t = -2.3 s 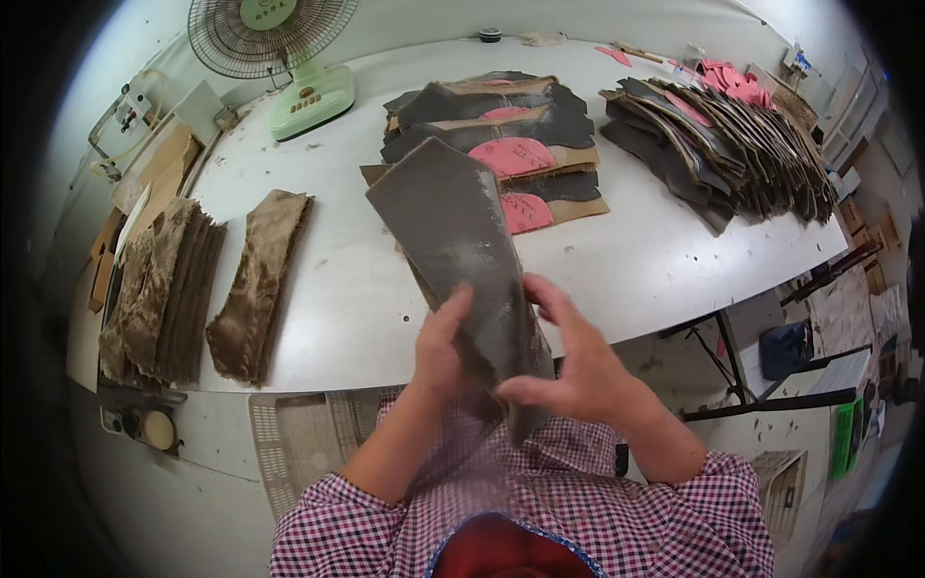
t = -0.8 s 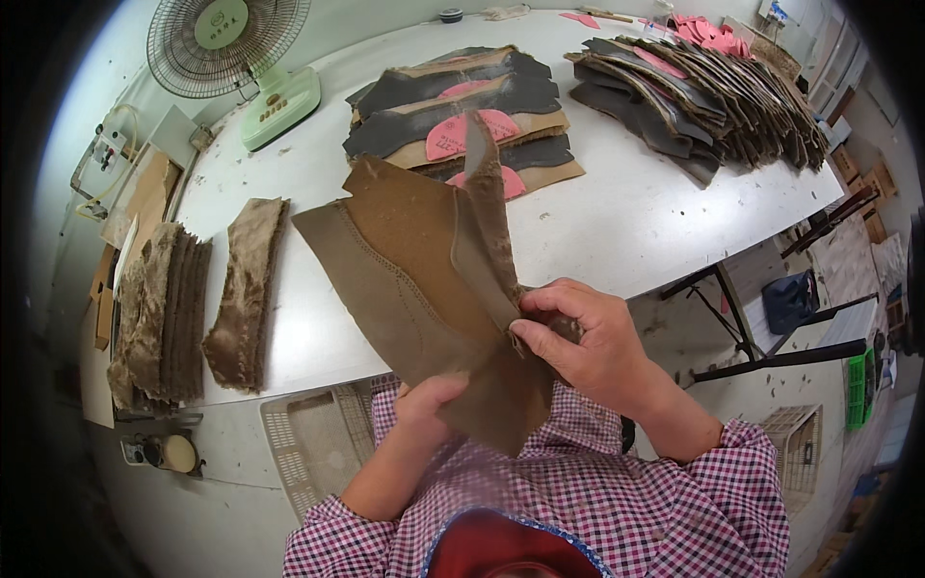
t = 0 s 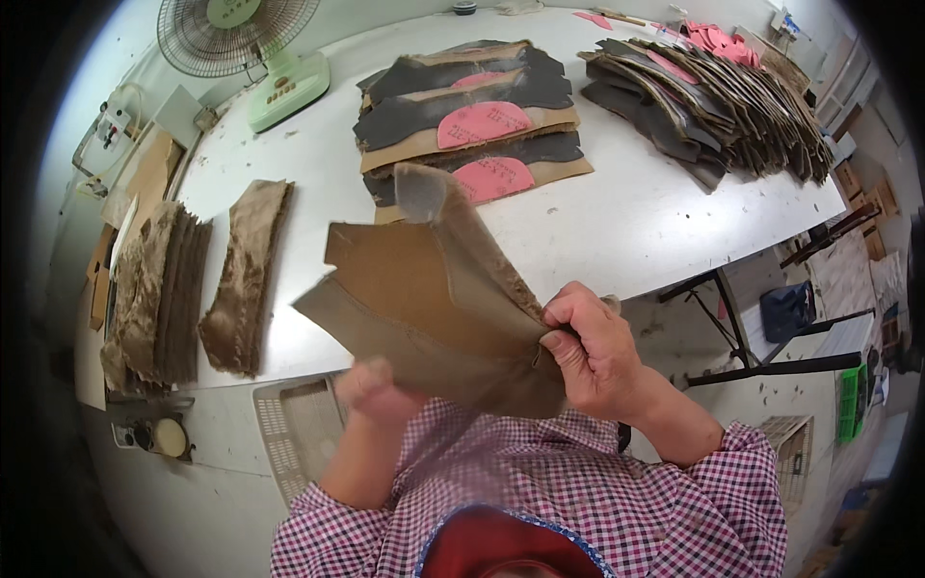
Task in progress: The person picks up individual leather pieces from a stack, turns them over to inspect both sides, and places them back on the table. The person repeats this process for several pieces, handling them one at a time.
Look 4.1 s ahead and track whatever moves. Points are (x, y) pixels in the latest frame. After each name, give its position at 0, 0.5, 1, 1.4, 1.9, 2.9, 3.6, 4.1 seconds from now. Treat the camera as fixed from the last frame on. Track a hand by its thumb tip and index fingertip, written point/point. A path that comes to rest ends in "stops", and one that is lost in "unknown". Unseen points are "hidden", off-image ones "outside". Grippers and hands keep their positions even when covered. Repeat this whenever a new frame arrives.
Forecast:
brown fur-lined leather boot piece: (441, 311) (464, 316) (487, 356) (457, 331) (453, 339) (480, 353) (509, 251) (465, 281)
left hand: (379, 363)/(410, 290) (407, 319)/(445, 279) (427, 363)/(465, 314) (395, 330)/(429, 284) (397, 346)/(432, 291) (439, 351)/(470, 317) (526, 414)/(539, 358) (478, 400)/(483, 329)
right hand: (551, 330)/(553, 322) (549, 251)/(525, 238) (491, 287)/(480, 283) (544, 332)/(557, 296) (522, 366)/(534, 347) (524, 344)/(532, 332) (586, 138)/(572, 142) (548, 289)/(516, 291)

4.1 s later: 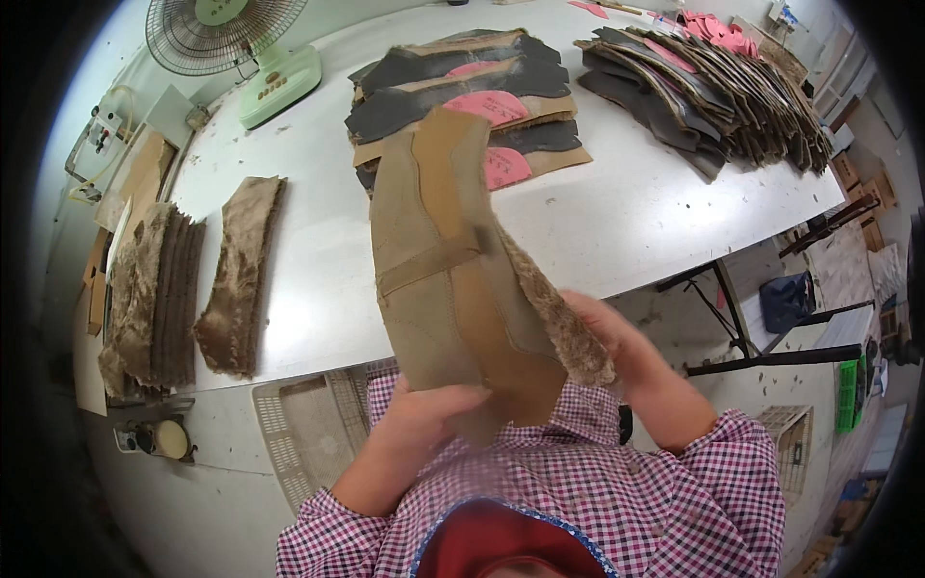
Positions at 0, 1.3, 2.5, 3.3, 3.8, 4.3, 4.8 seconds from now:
brown fur-lined leather boot piece: (462, 275) (422, 252) (445, 233) (512, 248) (566, 151) (503, 276) (504, 284)
left hand: (478, 397)/(482, 324) (463, 376)/(463, 321) (524, 367)/(512, 330) (550, 391)/(538, 351) (394, 307)/(390, 282) (463, 332)/(461, 306) (402, 268)/(398, 266)
right hand: (548, 282)/(515, 284) (542, 353)/(549, 338) (543, 331)/(555, 326) (607, 201)/(595, 200) (650, 162)/(622, 132) (519, 270)/(515, 243) (498, 304)/(488, 266)

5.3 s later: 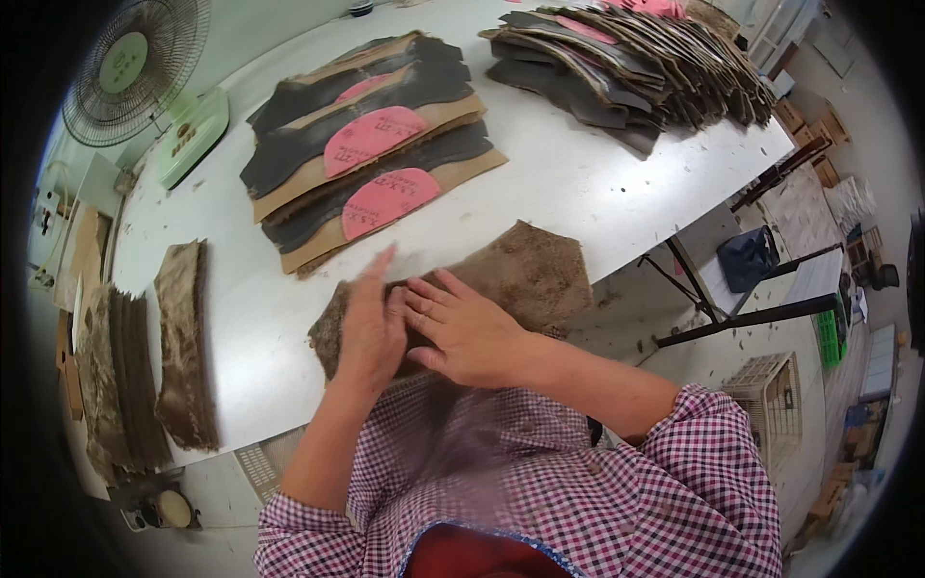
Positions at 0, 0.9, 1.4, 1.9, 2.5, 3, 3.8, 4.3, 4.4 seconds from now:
brown fur-lined leather boot piece: (470, 296) (191, 297) (177, 347) stops
brown fur-lined leather boot piece: (361, 137) (361, 137) (357, 132) (381, 214) (367, 253) (430, 314) (361, 351) (329, 387) (326, 363)
stack of black and tan leather pieces with pink patches: (373, 162) (373, 162) (372, 156) (392, 228) (405, 199) stops
left hand: (386, 295)/(375, 255) (158, 306)/(160, 318) (244, 156)/(270, 165) (299, 231)/(299, 218) (316, 268)/(294, 265) (395, 281)/(387, 241) (283, 338)/(385, 239) (325, 367)/(375, 320) (384, 372)/(403, 329)
right hand: (412, 354)/(400, 300) (564, 211)/(547, 193) (480, 81)/(465, 104) (496, 164)/(495, 174) (421, 229)/(417, 227) (432, 256)/(424, 232) (462, 342)/(437, 323) (423, 443)/(427, 324) (405, 416)/(415, 329)

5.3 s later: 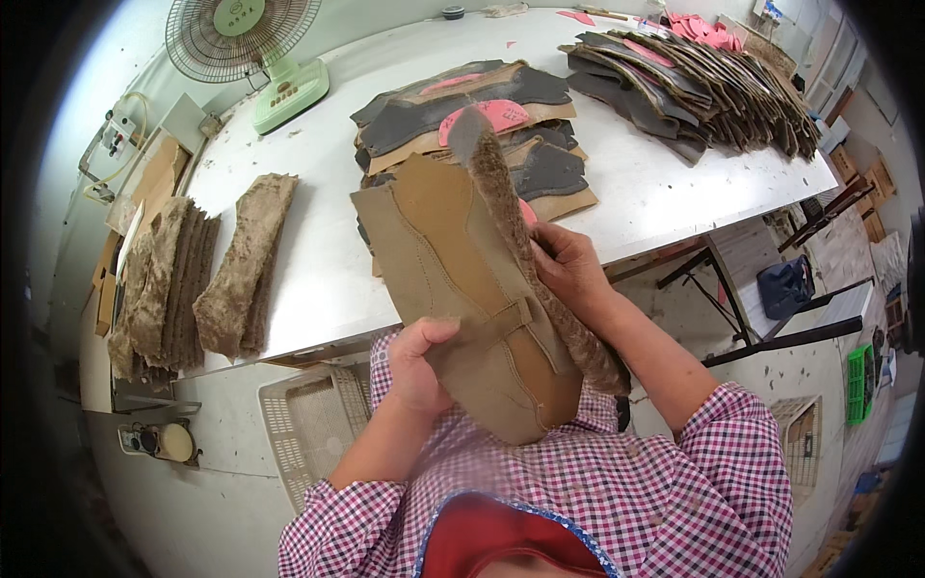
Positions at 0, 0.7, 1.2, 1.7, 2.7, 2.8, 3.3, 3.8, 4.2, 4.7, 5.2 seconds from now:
brown fur-lined leather boot piece: (484, 296) (465, 268) (470, 278) (474, 298) (474, 305) (462, 296) (454, 298) (474, 306) (489, 311) (502, 308) (530, 248)
left hand: (446, 325)/(477, 285) (457, 328)/(488, 284) (443, 296)/(476, 265) (404, 266)/(435, 238) (411, 287)/(439, 252) (399, 284)/(430, 247) (404, 305)/(438, 257) (442, 308)/(466, 265) (455, 311)/(481, 273) (470, 295)/(500, 270) (512, 325)/(503, 283)
right hand: (516, 248)/(516, 238) (546, 297)/(546, 281) (546, 282)/(541, 282) (547, 311)/(546, 306) (548, 222)/(545, 209) (549, 274)/(561, 240) (529, 327)/(540, 302) (535, 320)/(549, 304) (542, 314)/(552, 306) (552, 270)/(567, 284) (600, 177)/(593, 215)

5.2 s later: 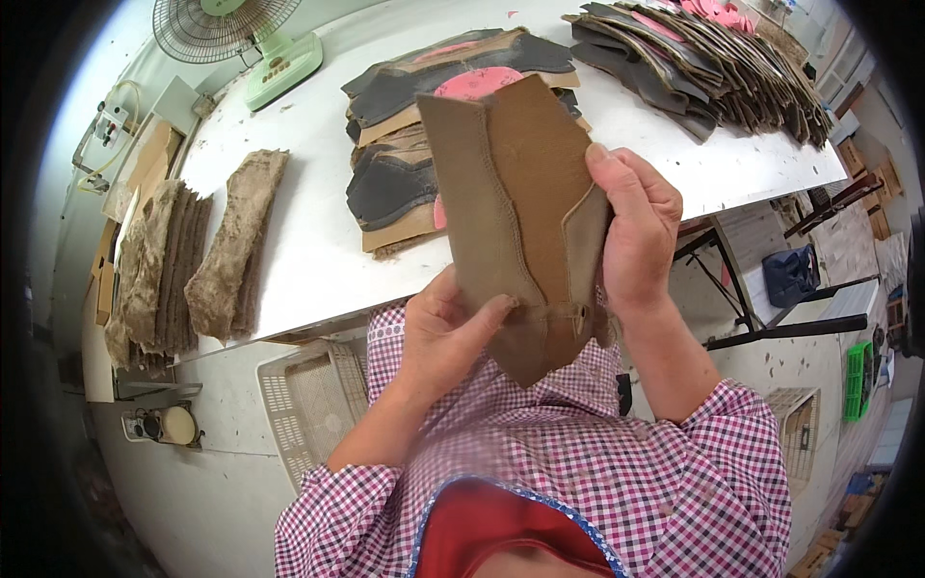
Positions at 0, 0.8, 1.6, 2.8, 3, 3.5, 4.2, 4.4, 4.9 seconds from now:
brown fur-lined leather boot piece: (523, 224) (528, 219) (451, 249) (431, 207) (436, 211) (442, 193) (486, 191) (499, 193) (530, 205)
left hand: (504, 306)/(495, 261) (482, 355)/(524, 301) (456, 354)/(461, 289) (464, 333)/(466, 277) (482, 310)/(468, 265) (504, 320)/(482, 275) (541, 338)/(522, 292) (549, 340)/(527, 296) (545, 344)/(532, 313)
right hand: (603, 147)/(594, 189) (602, 102)/(569, 105) (567, 213)/(538, 207) (544, 318)/(551, 296) (544, 321)/(550, 302) (542, 307)/(550, 292) (561, 279)/(557, 266) (572, 250)/(566, 239) (635, 171)/(632, 150)

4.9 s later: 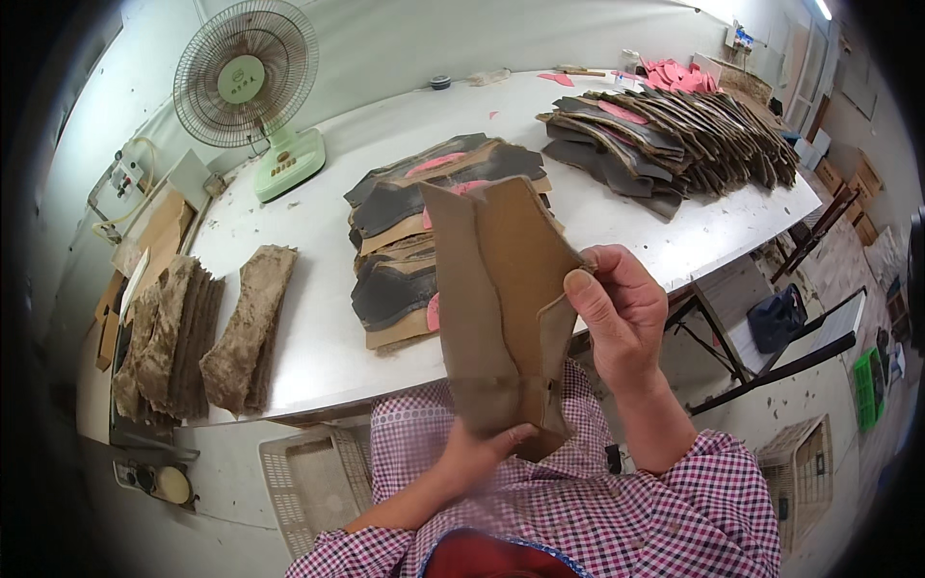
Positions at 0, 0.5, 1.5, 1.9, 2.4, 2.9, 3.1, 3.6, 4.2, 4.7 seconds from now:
brown fur-lined leather boot piece: (506, 311) (478, 250) (471, 336) (461, 338) (474, 339) (498, 330) (503, 328) (493, 335) (485, 329) (487, 347)
left hand: (528, 423)/(517, 398) (354, 350)/(333, 342) (434, 404)/(439, 387) (435, 412)/(442, 399) (391, 356)/(404, 334) (447, 360)/(462, 319) (456, 363)/(467, 327) (467, 380)/(472, 343) (523, 344)/(519, 295) (511, 316)/(490, 300)
right hand: (577, 283)/(576, 265) (573, 217)/(537, 220) (446, 371)/(407, 344) (449, 377)/(408, 343) (431, 383)/(405, 352) (602, 311)/(599, 282) (599, 279)/(586, 285) (569, 285)/(575, 284) (542, 310)/(541, 280) (568, 294)/(577, 255)

